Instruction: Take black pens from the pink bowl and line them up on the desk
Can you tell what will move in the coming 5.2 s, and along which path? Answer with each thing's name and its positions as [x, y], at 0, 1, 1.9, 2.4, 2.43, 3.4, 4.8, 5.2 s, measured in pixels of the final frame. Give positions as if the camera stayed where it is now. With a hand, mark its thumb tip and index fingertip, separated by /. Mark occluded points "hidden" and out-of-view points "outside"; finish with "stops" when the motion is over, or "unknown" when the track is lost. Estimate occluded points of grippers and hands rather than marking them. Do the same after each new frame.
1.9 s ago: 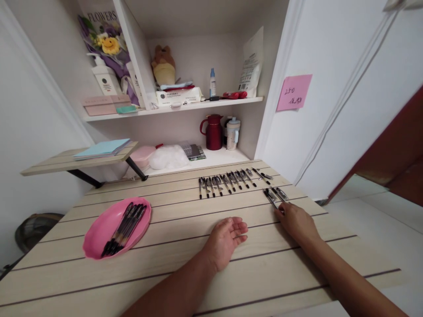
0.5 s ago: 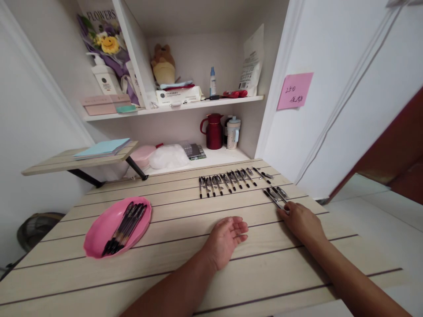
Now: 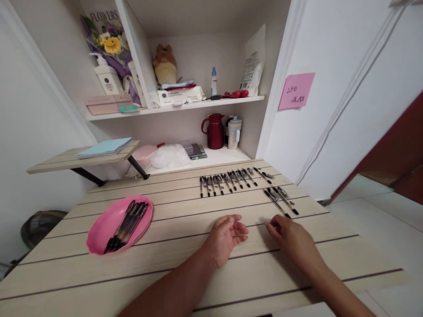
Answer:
black gel pen: hidden hidden [227, 234] [226, 240] [227, 240] [228, 239] [225, 245] [228, 239]
clear and black pen cap: hidden hidden [234, 209] [264, 191] [265, 191] [262, 196] stops
small metal pen tip: hidden hidden hidden [233, 215] [233, 215] [236, 215] hidden [256, 200]
left hand: [233, 219]/[239, 219] [133, 215]/[129, 217] [233, 229]/[229, 233] [232, 228]/[233, 232] stops
right hand: [268, 224]/[275, 232] [248, 245]/[254, 252] [232, 209]/[234, 218] [263, 198]/[262, 195] [265, 198]/[265, 196] [242, 211]/[243, 221] [237, 214]/[232, 219] [259, 199]/[258, 201]

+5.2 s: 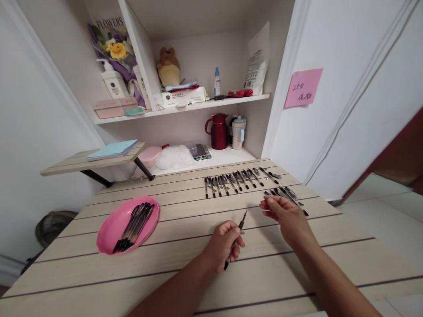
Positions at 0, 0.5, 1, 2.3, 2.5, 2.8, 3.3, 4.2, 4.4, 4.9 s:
black gel pen: [235, 240] [233, 235] [232, 234] [270, 206] stops
small metal pen tip: [264, 200] hidden hidden hidden [282, 210] stops
left hand: [241, 230]/[241, 234] [233, 222]/[236, 224] [232, 220]/[235, 220] [235, 225]/[239, 223] [224, 217]/[224, 213] [144, 199]/[142, 196] [137, 216]/[129, 224] [232, 224]/[227, 230] stops
right hand: [267, 200]/[265, 201] [281, 210]/[285, 216] [280, 212]/[284, 218] [277, 217]/[281, 222] [263, 234]/[265, 238] [268, 223]/[270, 227] [276, 220]/[281, 223] [229, 208]/[228, 217] [230, 208]/[225, 213] [228, 212]/[230, 217]

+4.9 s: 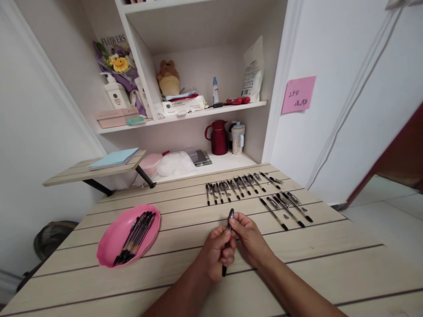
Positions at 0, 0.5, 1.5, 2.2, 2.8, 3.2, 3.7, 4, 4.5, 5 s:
black gel pen: [227, 244] [231, 246] [230, 249] [231, 252] [231, 251] [231, 251] [231, 252] [231, 252] [229, 241] [239, 220]
clear and black pen cap: [230, 218] [235, 217] [267, 213] [269, 217] stops
small metal pen tip: hidden hidden [235, 222] [236, 223] [237, 222] [241, 213] [247, 203] [250, 204] [255, 204] [255, 204]
left hand: [232, 231]/[232, 237] [236, 233]/[232, 239] [233, 231]/[240, 238] [236, 235]/[241, 240] [235, 234]/[240, 239] [236, 234]/[240, 241] [236, 236]/[241, 241] [237, 236]/[240, 241] [226, 226]/[231, 227] [218, 220]/[227, 216]
right hand: [230, 220]/[233, 225] [233, 217]/[228, 219] [265, 216]/[270, 218] [238, 219]/[241, 228] [240, 217]/[233, 220] [238, 219]/[237, 228] [249, 203]/[248, 203] [257, 205]/[258, 209] [245, 225]/[251, 238] [251, 235]/[251, 240]

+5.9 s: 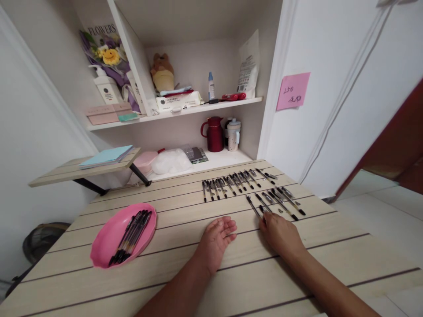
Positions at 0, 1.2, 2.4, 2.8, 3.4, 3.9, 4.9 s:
black gel pen: hidden hidden hidden [128, 216] [215, 234] [219, 228] [221, 237]
clear and black pen cap: hidden hidden hidden [132, 207] [215, 216] [222, 205] [246, 202]
left hand: [223, 223]/[228, 219] [223, 223]/[229, 220] [136, 227]/[134, 235] [135, 217]/[134, 218] [221, 220]/[217, 224] [219, 225]/[225, 222] [223, 227]/[229, 225]
right hand: [264, 221]/[266, 225] [265, 223]/[270, 223] [236, 251]/[237, 256] [235, 251]/[238, 258] [212, 203]/[216, 212] [227, 192]/[222, 199] [249, 202]/[250, 204]

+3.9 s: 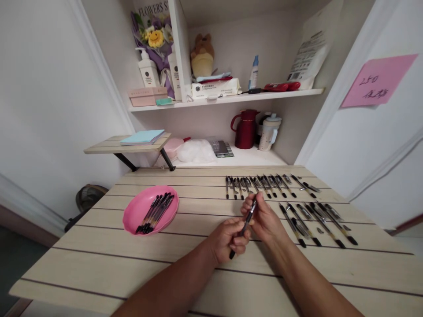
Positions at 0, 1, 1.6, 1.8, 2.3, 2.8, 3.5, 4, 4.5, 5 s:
black gel pen: [243, 227] [245, 237] [239, 230] [239, 230] [239, 234] [239, 234] [241, 235] [241, 236] [243, 237] [255, 224]
clear and black pen cap: [252, 205] [276, 208] [278, 213] stops
small metal pen tip: hidden [256, 215] [241, 205] [242, 205] hidden hidden [250, 202] [280, 215] hidden hidden
left hand: [245, 225]/[252, 224] [249, 228]/[255, 227] [242, 217]/[240, 220] [245, 219]/[241, 222] [243, 218]/[244, 222] [243, 218]/[244, 222] [245, 221]/[247, 224] [245, 221]/[247, 224] [246, 222]/[247, 225] [240, 217]/[241, 214]
right hand: [260, 193]/[251, 198] [280, 208]/[281, 211] [256, 198]/[246, 208] [245, 203]/[246, 212] [246, 204]/[243, 211] [244, 207]/[242, 212] [254, 201]/[248, 201] [281, 214]/[283, 218] [284, 227]/[290, 235] [264, 244]/[266, 255]

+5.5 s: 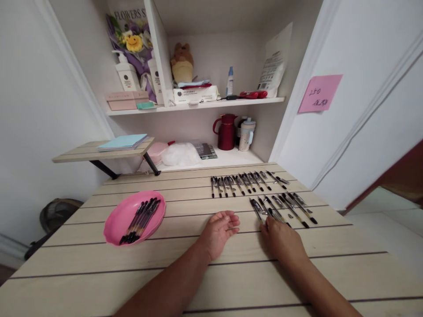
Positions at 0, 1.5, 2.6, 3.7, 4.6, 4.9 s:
black gel pen: hidden hidden [226, 225] [231, 229] [226, 235] [227, 235]
clear and black pen cap: hidden hidden [235, 208] [239, 203] [246, 199] [251, 202]
right hand: [265, 227]/[267, 230] [211, 234]/[214, 236] [234, 203]/[237, 214] [241, 201]/[233, 199] [248, 203]/[250, 204] [235, 203]/[236, 214]

